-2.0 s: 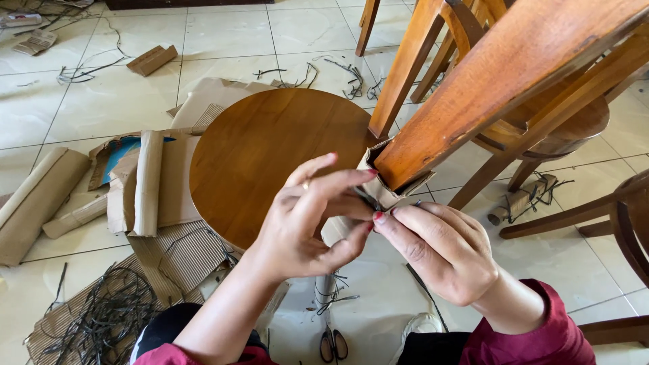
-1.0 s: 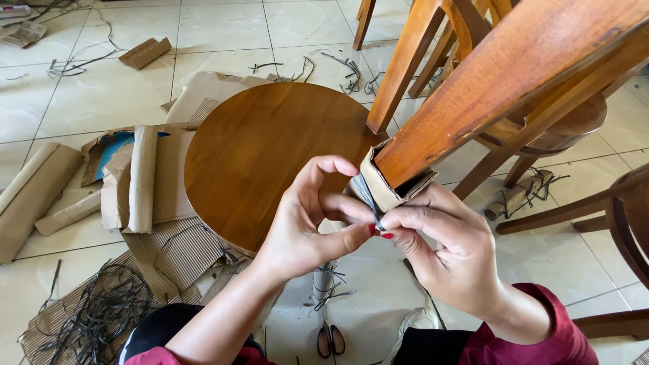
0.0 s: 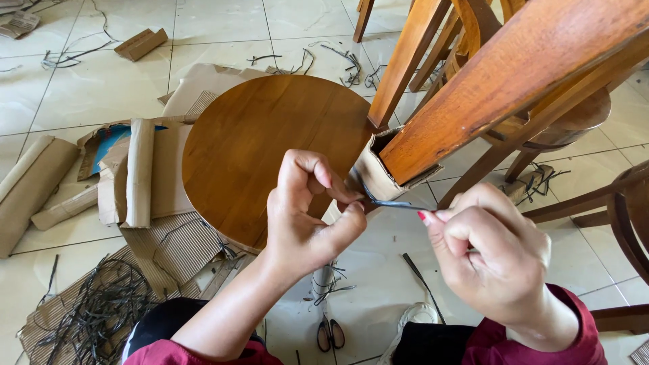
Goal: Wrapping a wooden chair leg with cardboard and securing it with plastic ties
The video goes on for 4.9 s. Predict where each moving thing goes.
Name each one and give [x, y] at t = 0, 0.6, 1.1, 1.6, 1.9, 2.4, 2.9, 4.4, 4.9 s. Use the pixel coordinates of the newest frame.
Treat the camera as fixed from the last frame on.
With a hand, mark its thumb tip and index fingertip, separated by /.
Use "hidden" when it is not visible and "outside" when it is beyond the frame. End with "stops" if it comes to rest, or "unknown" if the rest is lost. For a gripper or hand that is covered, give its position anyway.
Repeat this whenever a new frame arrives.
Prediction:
long dark gray plastic tie: hidden hidden hidden hidden hidden hidden hidden [163, 326] [143, 311]
left hand: [352, 207]/[326, 184] [361, 223]/[357, 203] [356, 221]/[354, 213] [338, 195]/[337, 193] [362, 215]/[344, 197] [349, 209]/[344, 200] [352, 217]/[351, 208] [187, 333]/[175, 321] [164, 310]/[161, 302]
right hand: [429, 218]/[459, 254] [400, 246]/[406, 236] [385, 268]/[388, 268] [509, 167]/[493, 181] [443, 199]/[462, 194] [389, 232]/[386, 229] [401, 224]/[384, 223] unknown

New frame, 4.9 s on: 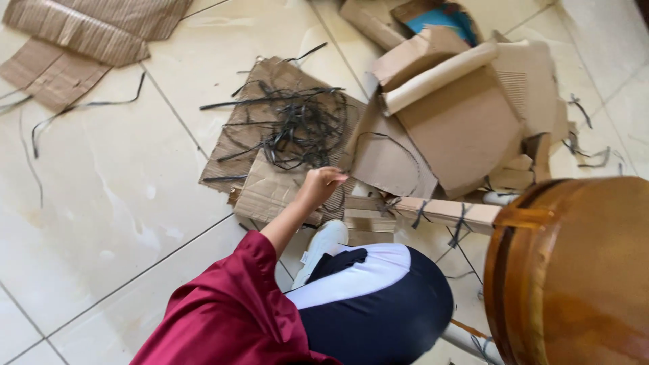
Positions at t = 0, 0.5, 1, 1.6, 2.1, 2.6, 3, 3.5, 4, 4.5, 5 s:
long dark gray plastic tie: [333, 165] outside outside outside outside outside outside outside outside outside outside
left hand: [339, 183]/[348, 178] outside outside outside outside outside outside outside outside outside outside

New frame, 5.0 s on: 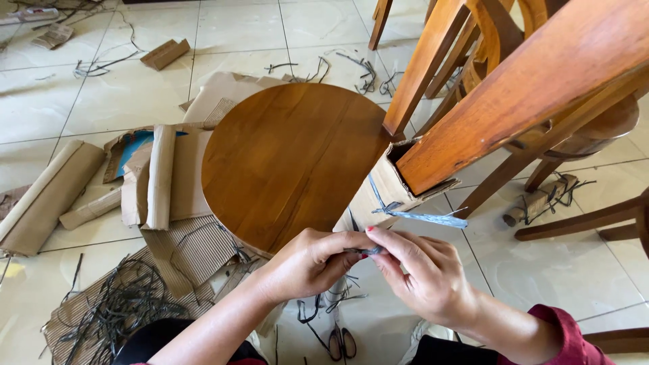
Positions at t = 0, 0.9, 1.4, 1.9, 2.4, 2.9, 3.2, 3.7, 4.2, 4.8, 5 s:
long dark gray plastic tie: [363, 249] [359, 251] [364, 247] [366, 249] [358, 245] [358, 254] [360, 254] [371, 254] [375, 251] [382, 253] [383, 253]
left hand: [354, 262]/[370, 248] [350, 255]/[349, 243] [355, 275]/[359, 279] [364, 281]/[367, 284] [353, 278]/[356, 274] [345, 271]/[352, 269] [347, 265]/[346, 266] [352, 281]/[360, 279] [348, 273]/[353, 270] stops
right hand: [374, 251]/[376, 228] [385, 268]/[376, 258] [372, 235]/[373, 236] [372, 230]/[385, 226] [376, 252]/[379, 236] [377, 263]/[370, 255] [397, 274]/[387, 269] [379, 255]/[356, 228] [398, 244]/[384, 239] [398, 249]/[396, 256] [399, 248]/[392, 244]

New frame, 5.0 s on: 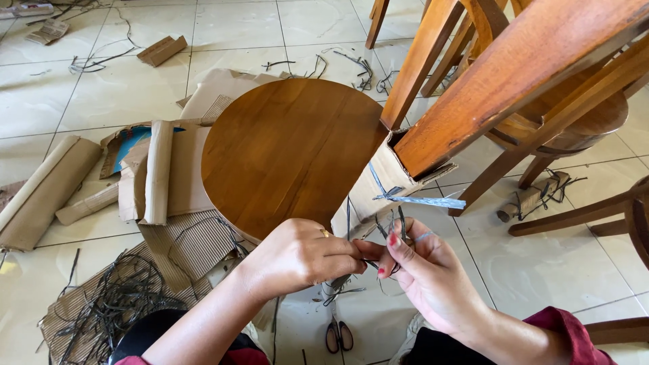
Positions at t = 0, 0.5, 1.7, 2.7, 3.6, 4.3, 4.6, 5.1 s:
long dark gray plastic tie: [381, 248] [377, 256] [352, 242] [362, 222] [354, 225] [365, 226] [367, 224] [361, 217]
left hand: [348, 264]/[352, 261] [348, 259]/[353, 257] [320, 238]/[323, 248] [292, 216]/[310, 216] [303, 213]/[331, 211] [296, 220]/[322, 224] [294, 226]/[323, 229] [344, 221]/[346, 213]
right hand: [397, 244]/[390, 240] [395, 258]/[399, 209] [395, 301]/[399, 304] [424, 235]/[451, 258] [386, 236]/[400, 235] [407, 263]/[438, 272] [406, 252]/[427, 255] [400, 239]/[409, 245]

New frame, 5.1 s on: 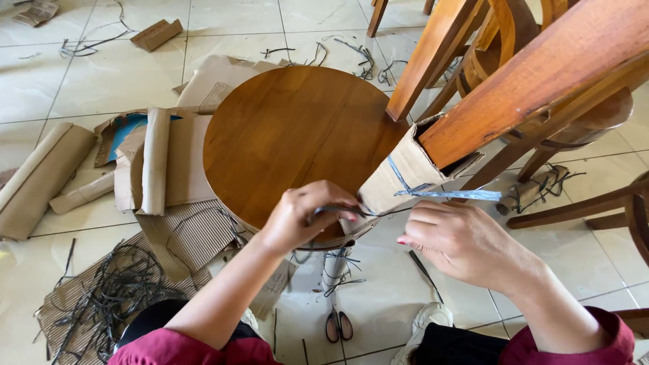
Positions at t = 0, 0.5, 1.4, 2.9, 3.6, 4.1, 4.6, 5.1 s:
long dark gray plastic tie: [369, 213] [372, 223] [368, 232] [378, 235] [373, 232] [358, 238] [355, 217] [360, 227]
left hand: [352, 216]/[354, 207] [365, 234]/[368, 229] [359, 226]/[368, 223] [363, 227]/[369, 232] [364, 223]/[369, 218] [359, 228]/[370, 222] [363, 225]/[368, 205] [358, 224]/[355, 183]
right hand: [410, 236]/[418, 243] [412, 287]/[423, 291] [375, 236]/[415, 235] [381, 232]/[381, 233] [402, 234]/[392, 242] [375, 242]/[364, 250] [382, 221]/[369, 221] [380, 221]/[371, 221]

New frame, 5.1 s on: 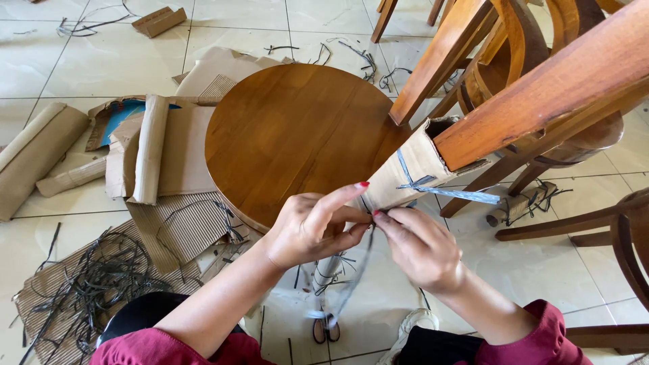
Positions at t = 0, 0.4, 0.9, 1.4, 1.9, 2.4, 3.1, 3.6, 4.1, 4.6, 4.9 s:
long dark gray plastic tie: [370, 220] [365, 212] [370, 214] [369, 204] [372, 204] [380, 216] [389, 211] [400, 199] stops
left hand: [362, 219]/[364, 177] [363, 217]/[358, 180] [366, 216]/[352, 200] [368, 226]/[354, 178] [372, 229]/[351, 167] [364, 234]/[349, 186] [335, 220]/[331, 195] [266, 197]/[269, 160] [270, 177]/[277, 167] [279, 186]/[287, 164] [325, 218]/[324, 172]
right hand: [384, 217]/[375, 216] [383, 218]/[375, 217] [385, 220]/[378, 222] [390, 221]/[385, 217] [391, 224]/[385, 222] [392, 238]/[390, 228] [426, 241]/[422, 239] [296, 279]/[292, 262] [268, 280]/[267, 271] [270, 303]/[273, 301] [330, 300]/[330, 307]

